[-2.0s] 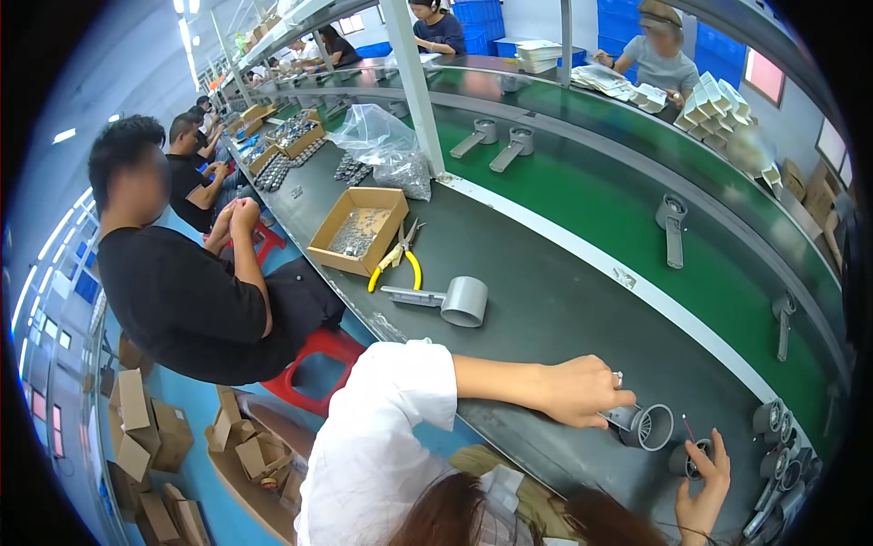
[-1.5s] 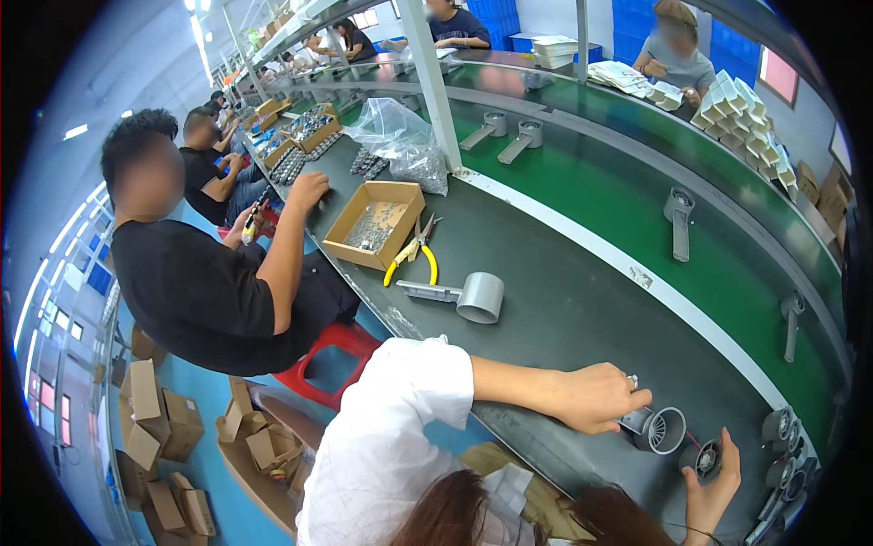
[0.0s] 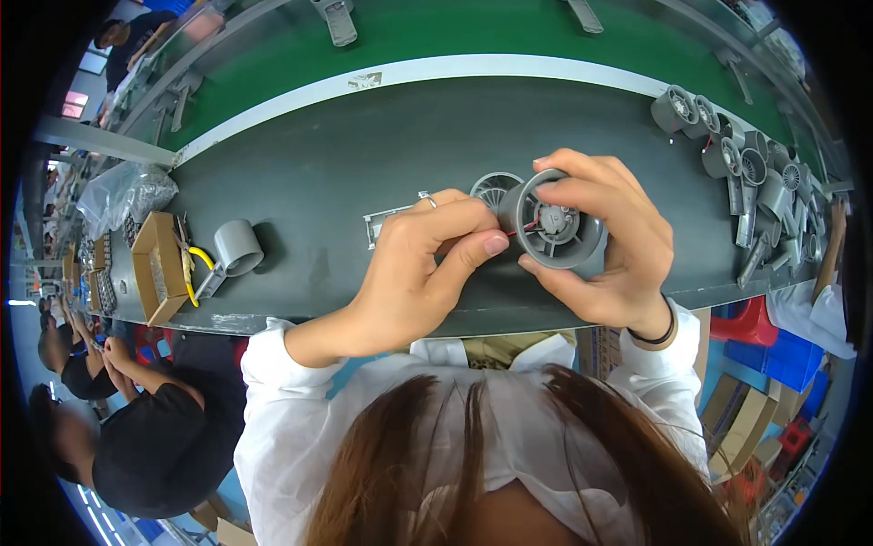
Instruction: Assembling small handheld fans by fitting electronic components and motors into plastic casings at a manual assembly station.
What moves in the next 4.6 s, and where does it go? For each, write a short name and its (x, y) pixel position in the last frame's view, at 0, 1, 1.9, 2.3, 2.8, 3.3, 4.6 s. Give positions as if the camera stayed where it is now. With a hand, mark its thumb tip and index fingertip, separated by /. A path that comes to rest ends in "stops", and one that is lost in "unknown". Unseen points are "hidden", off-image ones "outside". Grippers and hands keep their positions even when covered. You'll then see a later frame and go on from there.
gray cylindrical motor with red wire: (554, 220) (564, 225) (564, 219) (571, 223) (549, 231) (566, 201) (514, 216)
left hand: (495, 244)/(490, 243) (505, 235)/(495, 253) (508, 234)/(498, 248) (507, 242)/(494, 259) (496, 251)/(481, 260) (463, 229)/(443, 187) (472, 230)/(475, 215)
right hand: (539, 251)/(550, 185) (552, 276)/(572, 221) (546, 265)/(568, 206) (554, 265)/(569, 209) (526, 261)/(534, 217) (547, 220)/(546, 185) (506, 229)/(486, 207)

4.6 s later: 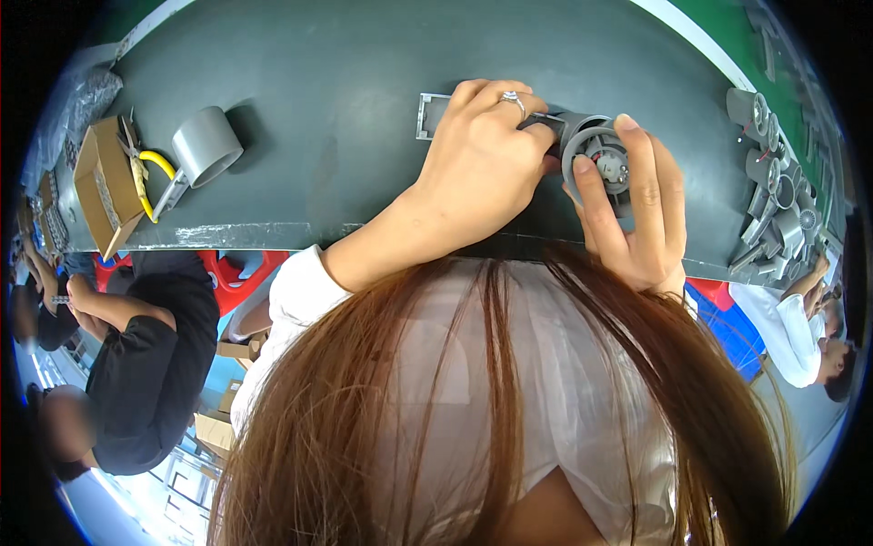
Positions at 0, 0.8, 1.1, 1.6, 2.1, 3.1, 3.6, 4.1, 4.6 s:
gray handheld fan casing: (557, 131) (547, 142) (533, 140) (531, 151) (537, 166) (526, 167) (552, 157) (553, 162) (553, 173)
gray cylindrical motor with red wire: (603, 167) (594, 172) (579, 180) (562, 198) (554, 221) (544, 220) (582, 219) (585, 225) (583, 231)
left hand: (535, 150)/(544, 136) (533, 155)/(530, 145) (519, 161)/(521, 150) (505, 169)/(512, 162) (515, 188)/(503, 183) (498, 198)/(498, 186) (524, 201)/(520, 191) (531, 204)/(525, 195) (529, 215)/(524, 201)
right hand: (582, 170)/(582, 150) (558, 179)/(601, 175) (530, 193)/(598, 167) (519, 220)/(579, 218) (561, 252)/(587, 232) (558, 199)/(575, 178) (571, 197)/(598, 174) (571, 193)/(602, 178) (570, 206)/(596, 193)

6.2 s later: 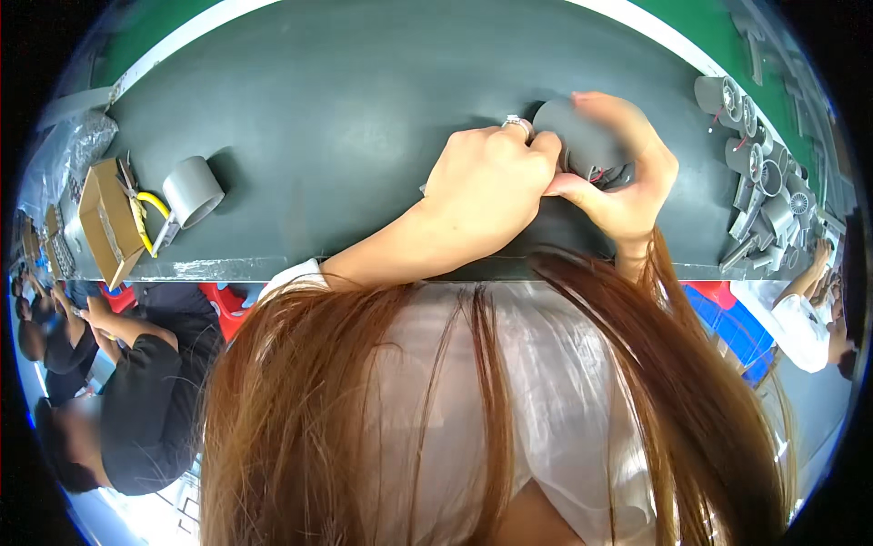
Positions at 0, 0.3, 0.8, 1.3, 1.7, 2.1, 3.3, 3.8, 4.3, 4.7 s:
gray handheld fan casing: (548, 124) (542, 119) (540, 134) (543, 137) (541, 150) (540, 155) (539, 210) (536, 185) (539, 170) (538, 171)
gray cylindrical motor with red wire: (595, 150) (587, 141) (584, 147) (593, 147) (584, 162) (582, 170) (577, 182) (573, 180) (580, 183) (578, 186)
left hand: (535, 172)/(530, 156) (534, 165)/(525, 157) (535, 167)/(524, 167) (531, 160)/(526, 157) (526, 174)/(520, 170) (523, 190)/(519, 184) (522, 191)/(499, 205) (519, 193)/(501, 202) (521, 197)/(507, 198) (514, 200)/(504, 201)
right hand: (539, 178)/(585, 96) (530, 172)/(576, 104) (544, 175)/(564, 98) (553, 169)/(574, 94) (542, 206)/(566, 115) (546, 197)/(569, 123) (594, 214)/(565, 125) (574, 218)/(558, 130) (549, 210)/(558, 140) (547, 210)/(556, 145)

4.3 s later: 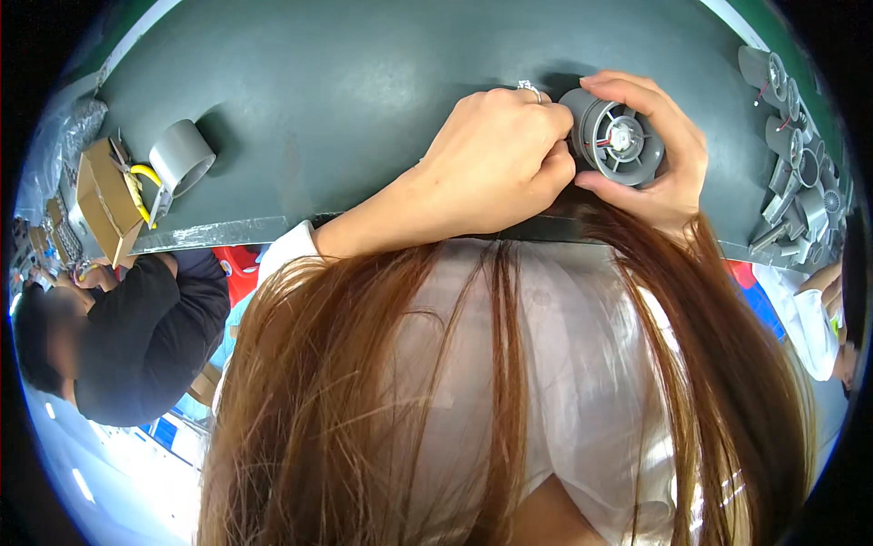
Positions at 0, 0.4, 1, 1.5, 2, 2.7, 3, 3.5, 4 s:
gray handheld fan casing: (573, 120) (561, 124) (534, 140) (538, 134) (548, 141) (548, 163) (554, 169) (533, 184) (522, 108)
gray cylindrical motor with red wire: (621, 139) (620, 141) (601, 148) (603, 149) (600, 151) (584, 155) (581, 154) (576, 162) (565, 136)
left hand: (550, 149)/(535, 149) (542, 152)/(530, 153) (522, 168)/(515, 163) (535, 161)/(532, 153) (519, 172)/(529, 163) (499, 180)/(497, 177) (503, 183)/(499, 173) (482, 182)/(474, 192) (466, 178)/(460, 171)
right hand: (582, 167)/(596, 87) (580, 166)/(593, 93) (564, 191)/(569, 98) (559, 183)/(573, 101) (562, 179)/(571, 100) (548, 188)/(564, 114) (545, 186)/(563, 124) (539, 204)/(564, 168) (523, 181)/(584, 101)

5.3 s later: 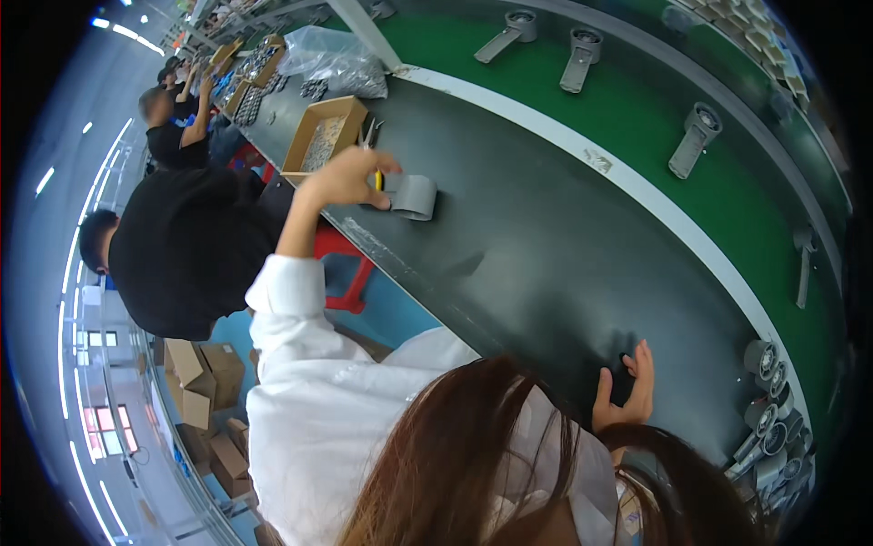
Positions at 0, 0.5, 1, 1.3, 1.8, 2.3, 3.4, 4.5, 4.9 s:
gray handheld fan casing: (405, 197) (517, 168) (638, 259) (624, 265) (628, 296) (625, 353) (655, 359) stops
gray cylindrical motor with red wire: (760, 358) (760, 358) (760, 358) (761, 358) (737, 362) (698, 381) (683, 412) (665, 405) (662, 409)
left hand: (391, 197)/(401, 166) (507, 179)/(510, 199) (632, 287)/(632, 279) (621, 287)/(620, 286) (621, 298)/(627, 313) (603, 363)/(633, 330) (637, 410)/(660, 382) (645, 390)/(639, 387) (647, 392)/(641, 389)
right hand: (613, 372)/(643, 348) (649, 385)/(679, 366) (728, 419)/(752, 414) (759, 371)/(785, 364) (730, 366)/(762, 352) (699, 417)/(721, 374) (677, 420)/(722, 396) (639, 431)/(687, 413) (637, 435)/(681, 422)

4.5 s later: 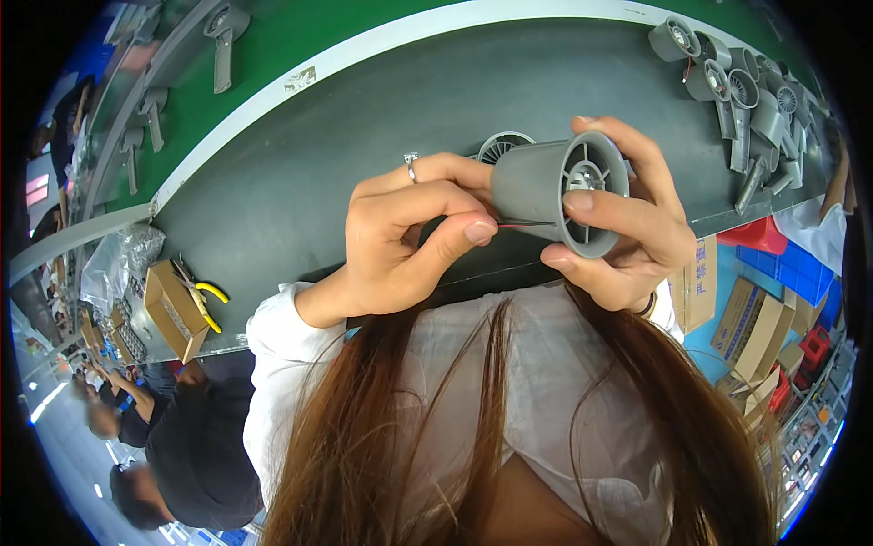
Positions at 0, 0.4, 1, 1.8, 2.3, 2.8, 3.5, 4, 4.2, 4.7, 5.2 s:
gray handheld fan casing: (499, 149) (499, 149) (499, 149) (499, 149) (499, 149) (499, 149) (461, 179) (465, 170) (464, 172) (461, 177) (459, 178)
gray cylindrical motor with red wire: (561, 191) (564, 196) (563, 199) (570, 195) (557, 197) (590, 161) (520, 165) (515, 165) (516, 167) (518, 162) (509, 155)
left hand: (490, 224)/(484, 225) (495, 223)/(488, 225) (492, 221)/(483, 228) (495, 229)/(480, 232) (498, 217)/(482, 228) (456, 198)/(456, 139) (470, 194)/(464, 155) (487, 184)/(479, 172) (483, 180)/(476, 178) (481, 183)/(470, 172) (479, 179)/(467, 168)
right hand: (542, 265)/(566, 197) (547, 267)/(574, 211) (547, 266)/(580, 211) (539, 234)/(543, 209) (526, 220)/(531, 194) (554, 175)/(555, 148) (504, 177)/(487, 163) (498, 174)/(492, 162) (499, 176)/(491, 164) (490, 197)/(496, 178) (483, 191)/(503, 178)

